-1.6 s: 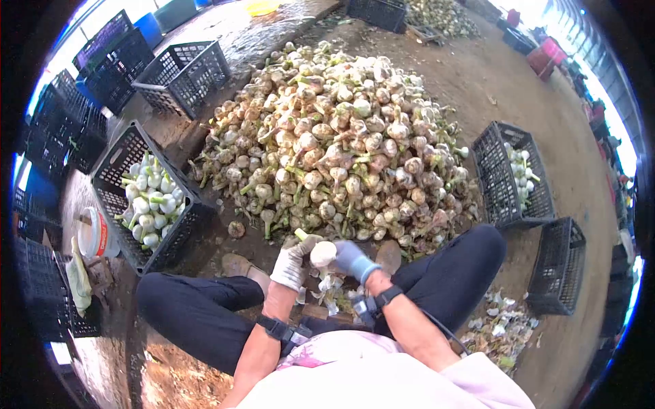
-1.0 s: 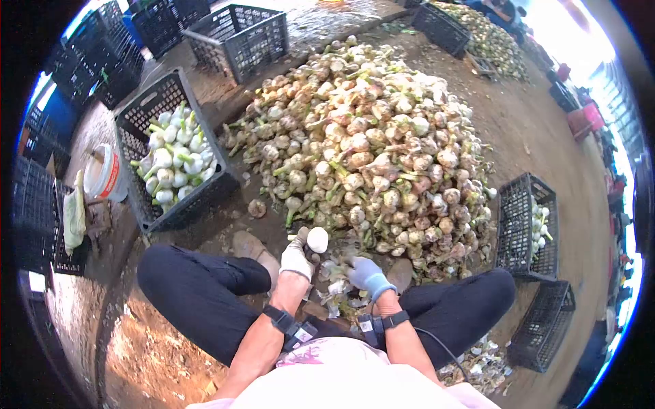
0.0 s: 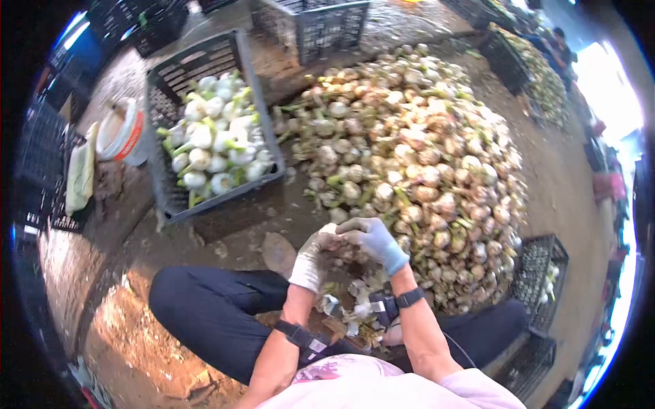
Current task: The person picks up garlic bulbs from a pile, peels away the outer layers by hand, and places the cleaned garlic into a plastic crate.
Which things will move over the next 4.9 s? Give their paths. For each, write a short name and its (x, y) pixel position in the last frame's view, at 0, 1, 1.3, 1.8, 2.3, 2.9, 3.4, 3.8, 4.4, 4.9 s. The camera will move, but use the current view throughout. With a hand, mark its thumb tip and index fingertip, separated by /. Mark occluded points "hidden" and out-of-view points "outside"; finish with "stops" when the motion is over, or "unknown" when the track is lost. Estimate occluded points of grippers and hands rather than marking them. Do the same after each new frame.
garlic bulb: (334, 236) (427, 289) (419, 290) (425, 286) (401, 287) (410, 296) (400, 295) (398, 293) (398, 286) (386, 275)
left hand: (327, 233)/(330, 227) (434, 302)/(425, 276) (425, 297)/(416, 276) (432, 301)/(423, 275) (404, 269)/(412, 287) (414, 283)/(414, 280) (408, 280)/(402, 277) (401, 278)/(401, 275) (402, 271)/(399, 269) (390, 266)/(392, 262)
right hand: (346, 235)/(340, 230) (442, 291)/(438, 285) (435, 291)/(430, 285) (437, 293)/(432, 287) (416, 289)/(417, 279) (427, 297)/(423, 292) (414, 293)/(413, 286) (416, 286)/(416, 272) (408, 294)/(411, 277) (390, 292)/(393, 280)

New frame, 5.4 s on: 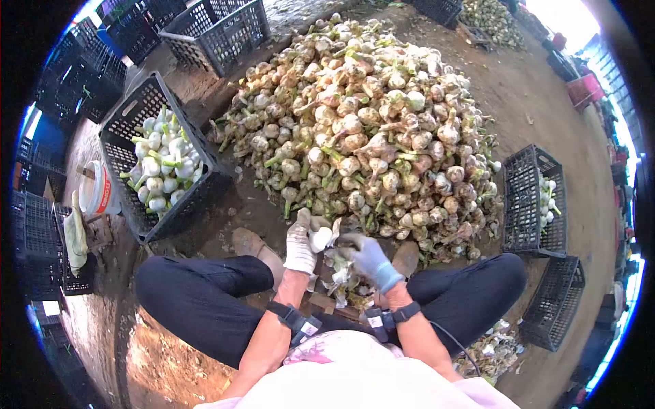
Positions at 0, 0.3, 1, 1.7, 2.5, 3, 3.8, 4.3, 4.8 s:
garlic bulb: (349, 167) (349, 167) (346, 164) (347, 175) (366, 230) (341, 238) (369, 242) (355, 254) (329, 229)
left hand: (302, 208)/(313, 226) (298, 203)/(311, 224) (210, 197)/(226, 185) (298, 217)/(307, 218) (371, 234)/(366, 223) (329, 217)/(342, 242) (369, 247)/(369, 238) (355, 240)/(355, 239) (314, 217)/(319, 225)
right hand: (342, 251)/(342, 239) (338, 256)/(334, 255) (331, 169)/(336, 164) (342, 183)/(345, 181) (389, 234)/(381, 231) (370, 238)/(364, 230) (369, 254)/(365, 247) (360, 260)/(357, 255) (366, 265)/(366, 249)

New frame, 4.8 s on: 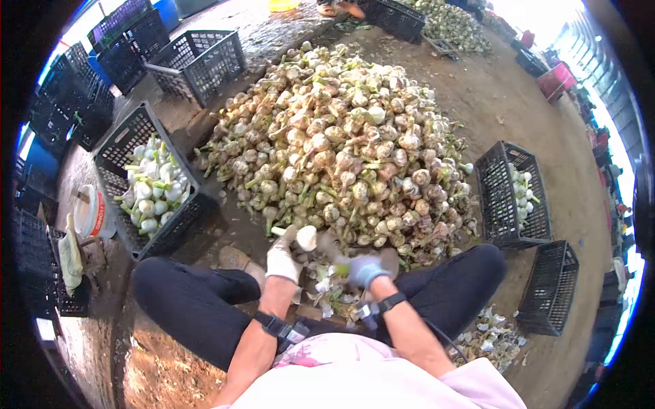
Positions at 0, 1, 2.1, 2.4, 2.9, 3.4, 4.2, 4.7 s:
garlic bulb: (306, 238) (521, 166) hidden hidden hidden hidden hidden hidden
garlic bulb: hidden hidden (334, 232) (341, 234) (331, 234) (335, 236) (324, 239) (567, 229)
left hand: (290, 227)/(295, 234) (301, 225)/(307, 232) (324, 228)/(327, 220) (347, 239)/(342, 221) (335, 236)/(332, 221) (339, 241)/(334, 224) (307, 225)/(322, 238) (295, 222)/(305, 234)
right hand: (345, 270)/(344, 257) (523, 178)/(516, 167) (338, 226)/(338, 224) (354, 231)/(350, 228) (351, 230)/(342, 227) (351, 233)/(344, 230) (344, 244)/(338, 233) (564, 247)/(567, 240)

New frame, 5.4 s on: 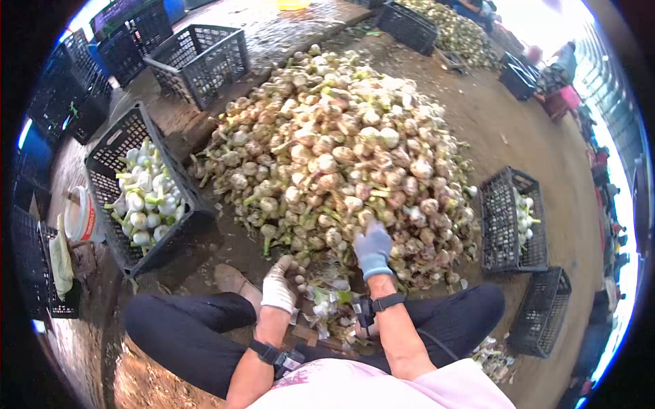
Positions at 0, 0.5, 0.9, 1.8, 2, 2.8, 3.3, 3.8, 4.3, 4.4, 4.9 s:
garlic bulb: hidden (353, 204) (323, 277) (341, 275) (345, 275) (339, 276) (339, 274) (350, 282) (344, 279) (340, 277) (322, 275)
left hand: (287, 256)/(291, 266) (287, 255)/(292, 261) (316, 259)/(330, 262) (340, 276)/(343, 262) (350, 277)/(345, 261) (341, 275)/(347, 271) (322, 258)/(338, 271) (342, 269)/(340, 261) (329, 273)/(332, 268) (331, 270)/(332, 265) (314, 258)/(326, 262)
right hand: (357, 233)/(368, 219) (354, 210)/(355, 193) (332, 285)/(335, 267) (363, 274)/(356, 268) (360, 270)/(355, 265) (359, 277)/(353, 269) (357, 273)/(352, 266) (357, 283)/(350, 281) (361, 291)/(360, 285) (354, 282)/(352, 279) (346, 285)/(343, 271)

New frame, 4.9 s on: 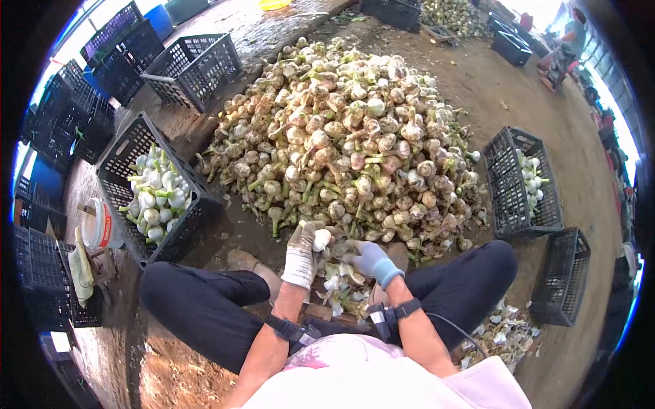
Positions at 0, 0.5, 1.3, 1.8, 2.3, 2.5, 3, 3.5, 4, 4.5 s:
garlic bulb: (320, 239) (333, 247) (333, 250) (334, 250) (529, 147) hidden hidden hidden hidden hidden
garlic bulb: hidden hidden hidden hidden hidden hidden (364, 175) (336, 237) (345, 239) (335, 241)
left hand: (310, 223)/(324, 227) (332, 231)/(333, 233) (322, 230)/(328, 232) (323, 236)/(330, 233) (303, 228)/(309, 229) (299, 230)/(305, 232) (291, 228)/(298, 234) (331, 231)/(336, 221) (355, 241)/(348, 229) (329, 228)/(329, 225)
right hand: (350, 252)/(346, 240) (344, 238)/(340, 239) (346, 255)/(341, 246) (334, 256)/(331, 244) (519, 157)/(511, 149) (398, 181)/(393, 174) (360, 188)/(354, 174) (352, 236)/(353, 224) (363, 233)/(359, 232) (350, 241)/(344, 234)

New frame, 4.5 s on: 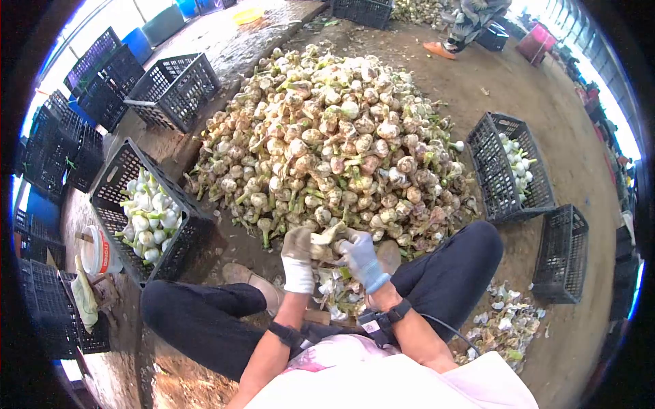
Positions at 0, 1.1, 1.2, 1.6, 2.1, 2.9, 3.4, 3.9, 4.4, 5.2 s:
garlic bulb: (319, 245) (329, 246) (324, 249) (312, 249) (319, 247) (304, 251) (320, 255) (308, 241) (302, 244) hidden
left hand: (312, 234)/(312, 230) (321, 237)/(308, 221) (311, 234)/(311, 230) (295, 228)/(315, 236) (303, 232)/(304, 228) (287, 237)/(300, 235) (309, 243)/(315, 240) (288, 236)/(295, 241) (286, 235)/(289, 238) (271, 227)/(279, 229)
right hand: (335, 244)/(328, 238) (341, 244)/(339, 244) (338, 247)/(334, 243) (332, 254)/(326, 240) (342, 254)/(335, 249) (341, 262)/(338, 249) (336, 256)/(331, 245) (333, 255)/(331, 235) (335, 252)/(330, 243) (342, 130)/(346, 114)

